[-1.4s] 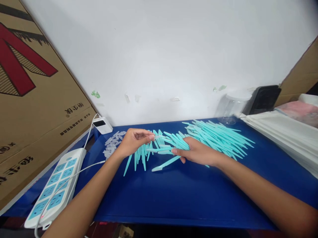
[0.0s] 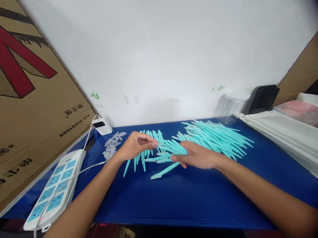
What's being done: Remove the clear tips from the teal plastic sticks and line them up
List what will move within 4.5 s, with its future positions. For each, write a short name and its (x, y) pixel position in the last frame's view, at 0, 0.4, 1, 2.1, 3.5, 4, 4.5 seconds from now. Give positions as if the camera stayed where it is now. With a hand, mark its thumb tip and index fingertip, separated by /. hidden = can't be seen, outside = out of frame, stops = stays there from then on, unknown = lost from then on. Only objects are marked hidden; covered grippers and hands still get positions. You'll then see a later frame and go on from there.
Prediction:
bunch of teal plastic sticks: (175, 148) (175, 149) (178, 141) (178, 141) (176, 146) (178, 144) (178, 144)
clear plastic tip: hidden hidden (118, 153) (155, 136) (162, 143) (160, 141) (159, 141)
left hand: (158, 145)/(158, 144) (161, 148)/(161, 148) (120, 157)/(121, 150) (152, 137)/(151, 133) (161, 144)/(160, 143) (158, 142)/(157, 141) (158, 141)/(157, 140)
right hand: (171, 161)/(185, 165) (170, 162)/(184, 164) (172, 152)/(186, 158) (172, 152)/(185, 159) (171, 157)/(185, 162) (173, 156)/(185, 160) (174, 156)/(186, 160)

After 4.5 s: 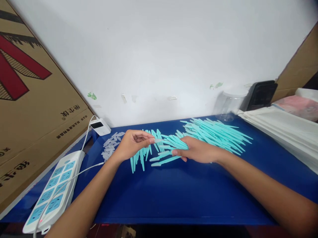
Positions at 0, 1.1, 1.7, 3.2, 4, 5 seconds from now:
bunch of teal plastic sticks: (176, 143) (176, 145) (175, 148) (176, 143) (172, 146) (183, 133)
small bunch of tipped teal sticks: hidden (166, 160) (164, 162) (164, 158) (161, 153) (165, 146)
clear plastic tip: (158, 140) (160, 143) (163, 148) (159, 141) hidden hidden
left hand: (156, 141)/(155, 140) (158, 143)/(157, 142) (165, 149)/(165, 148) (160, 141)/(157, 139) (160, 139)/(158, 145) (157, 135)/(156, 145)
right hand: (172, 155)/(185, 158) (172, 157)/(186, 160) (171, 158)/(184, 161) (171, 153)/(177, 156) (165, 154)/(178, 162) (171, 135)/(177, 144)

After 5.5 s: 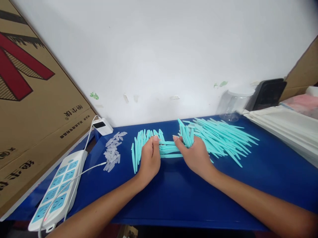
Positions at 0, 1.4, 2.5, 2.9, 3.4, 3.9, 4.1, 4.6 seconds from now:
bunch of teal plastic sticks: (187, 135) (227, 121) (191, 130) (190, 132) (189, 134) (193, 130) stops
small bunch of tipped teal sticks: (168, 149) (193, 138) hidden hidden hidden hidden hidden hidden
handful of clear plastic tips: (112, 155) (112, 155) (112, 155) (113, 152) (113, 148) (110, 130) (106, 129) (86, 168)
left hand: (158, 137)/(159, 148) (192, 112)/(188, 116) (121, 142)/(113, 138) (123, 149)/(112, 146) (127, 144)/(123, 147) (111, 119)/(111, 128) (107, 119)/(106, 122) (91, 153)/(84, 162)
right hand: (175, 136)/(182, 146) (222, 125)/(224, 125) (189, 135)/(192, 136) (188, 136)/(191, 138) (186, 136)/(195, 139) (188, 132)/(197, 137) (189, 132)/(198, 136) (188, 135)/(197, 138)

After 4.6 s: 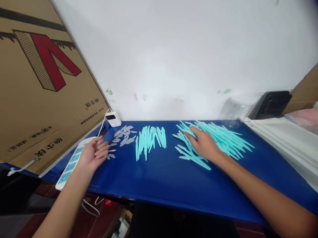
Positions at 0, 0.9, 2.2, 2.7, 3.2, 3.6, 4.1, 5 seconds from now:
handful of clear plastic tips: (99, 149) hidden hidden hidden (106, 146) hidden hidden hidden
white charging cable: hidden hidden (80, 160) (86, 158) stops
right hand: (185, 134)/(193, 138) (184, 135)/(194, 139) (185, 135)/(194, 139) (185, 136)/(194, 139) (186, 136)/(194, 138) (185, 136)/(194, 139) (185, 137)/(194, 139) (189, 128)/(192, 135)

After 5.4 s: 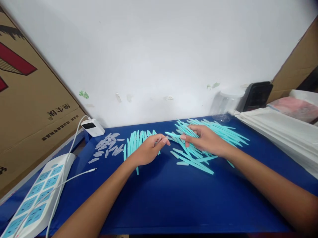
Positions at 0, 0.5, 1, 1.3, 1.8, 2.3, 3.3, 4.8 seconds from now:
bunch of teal plastic sticks: (187, 131) (191, 131) (191, 131) (194, 128) (188, 133) (192, 124) (209, 108) (194, 126)
handful of clear plastic tips: (160, 139) (160, 142) (161, 142) (161, 141) (166, 142) (154, 136) (159, 139) (165, 138)
left hand: (168, 139)/(169, 146) (167, 141)/(163, 148) (167, 140)/(167, 146) (167, 140)/(167, 146) (171, 141)/(172, 149) (159, 131)/(163, 132) (164, 133)/(170, 136) (168, 136)/(174, 145)
right hand: (180, 138)/(189, 142) (183, 139)/(189, 144) (184, 139)/(193, 144) (186, 136)/(194, 141) (179, 141)/(193, 143) (189, 126)/(197, 132) (203, 111)/(197, 114) (188, 123)/(186, 134)

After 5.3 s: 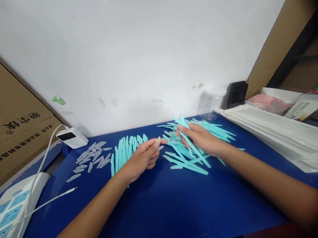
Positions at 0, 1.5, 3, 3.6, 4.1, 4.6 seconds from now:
bunch of teal plastic sticks: (186, 132) (177, 139) (185, 129) (211, 111) (220, 133) (216, 120)
left hand: (160, 140)/(166, 144) (168, 147)/(166, 153) (159, 137)/(154, 145) (159, 138)/(160, 141) (161, 139)/(160, 147) (160, 140)/(162, 148)
right hand: (178, 124)/(177, 137) (170, 153)/(175, 152) (177, 137)/(191, 145) (206, 116)/(213, 125) (224, 151)/(226, 150) (209, 131)/(219, 141)

